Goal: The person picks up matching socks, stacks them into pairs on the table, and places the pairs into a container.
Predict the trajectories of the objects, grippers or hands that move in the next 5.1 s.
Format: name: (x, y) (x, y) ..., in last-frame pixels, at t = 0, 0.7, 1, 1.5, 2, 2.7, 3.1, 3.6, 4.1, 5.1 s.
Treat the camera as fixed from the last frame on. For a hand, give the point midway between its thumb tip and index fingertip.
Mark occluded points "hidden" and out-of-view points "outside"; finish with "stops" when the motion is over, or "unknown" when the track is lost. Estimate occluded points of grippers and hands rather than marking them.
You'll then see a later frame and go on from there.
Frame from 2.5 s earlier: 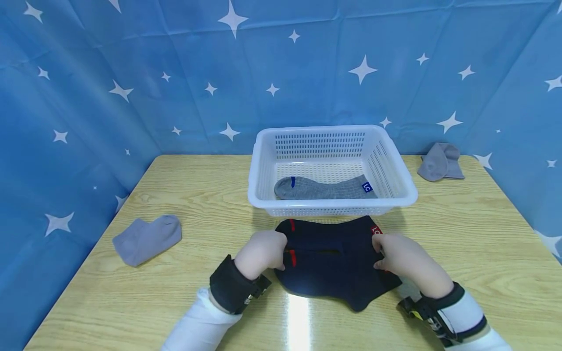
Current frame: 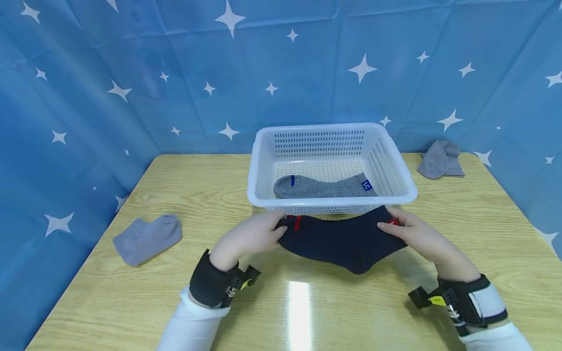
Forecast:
left hand: (285, 227) (284, 223) (284, 215) (286, 227) (286, 234) (285, 229) (284, 232) (284, 235) (289, 232) (288, 242)
right hand: (376, 212) (373, 223) (374, 227) (377, 232) (379, 237) (376, 237) (376, 238) (368, 231) stops

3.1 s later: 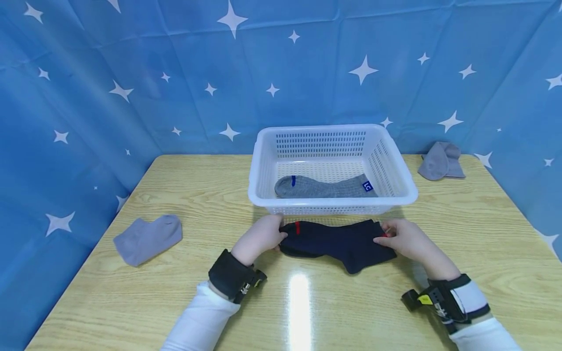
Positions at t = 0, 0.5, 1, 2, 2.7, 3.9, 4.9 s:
navy sock with red marks: (339, 242) (338, 243) (339, 244) (339, 247) (339, 251) (340, 188) (337, 176)
navy sock with red marks: (316, 253) hidden hidden hidden (327, 230) (335, 168) hidden
left hand: (285, 233) (284, 235) (290, 233) (289, 242) (291, 235) (278, 176) (286, 166)
right hand: (377, 238) (368, 231) (369, 236) (369, 236) (376, 240) (387, 175) (371, 165)

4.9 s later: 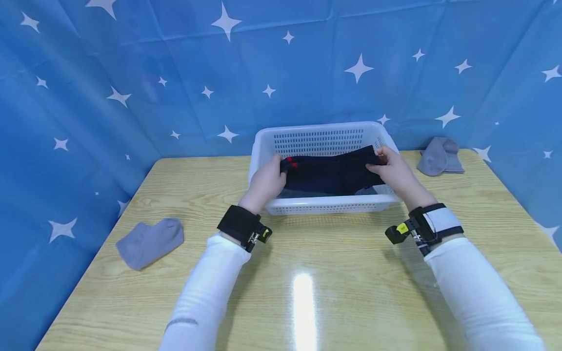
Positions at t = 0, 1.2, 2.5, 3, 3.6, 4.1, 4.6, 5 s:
navy sock with red marks: (335, 175) (333, 186) stops
left hand: (284, 166) (288, 183) (286, 179) (283, 201) (286, 227) (286, 248) (285, 256) (285, 257)
right hand: (369, 163) (355, 171) (372, 172) (376, 198) (381, 217) (370, 240) (371, 251) (372, 251)

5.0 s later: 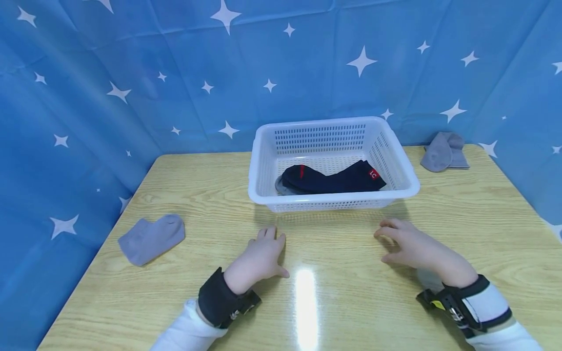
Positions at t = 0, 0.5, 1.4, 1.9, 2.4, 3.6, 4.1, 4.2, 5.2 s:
plain gray sock: (444, 153) (444, 153) (444, 153) (443, 158) hidden (392, 240) (358, 249) (348, 248) (331, 241)
right hand: (375, 248) (388, 225) unknown

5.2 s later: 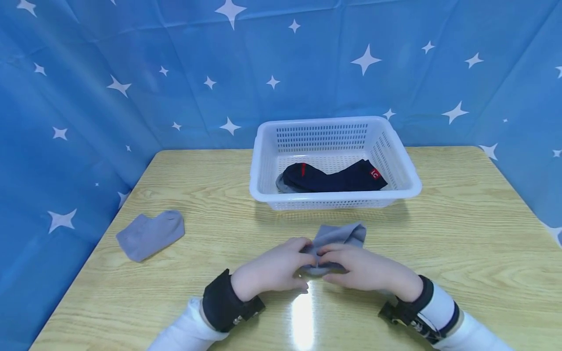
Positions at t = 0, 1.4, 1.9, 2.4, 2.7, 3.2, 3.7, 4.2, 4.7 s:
plain gray sock: (335, 241) (335, 234) (333, 232) (336, 228) (339, 228) (339, 234) (339, 236) (337, 246) (336, 247)
left hand: (311, 275) (293, 226) (286, 224) (289, 223) (288, 227) (289, 227) (286, 230) (281, 239) (279, 243)
right hand: (320, 268) (346, 229) (348, 235) (354, 225) (355, 223) (354, 242) (371, 236) stops

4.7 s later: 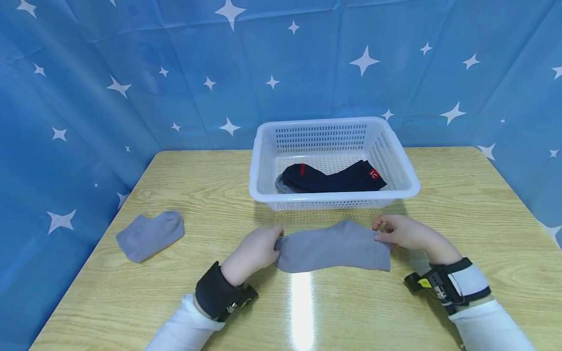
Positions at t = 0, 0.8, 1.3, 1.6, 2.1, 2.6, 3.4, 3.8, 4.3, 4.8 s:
plain gray sock: (335, 247) (336, 247) (336, 248) (336, 247) (333, 245) (336, 233) (339, 229) (335, 226) (332, 237) (334, 242)
left hand: (279, 243) (283, 248) (283, 268) (281, 266) (286, 258) (290, 228) (285, 230) (289, 229) stops
right hand: (371, 235) (371, 239) (380, 266) (379, 265) (375, 245) (377, 225) (381, 218) (374, 216) (375, 230) (386, 241)

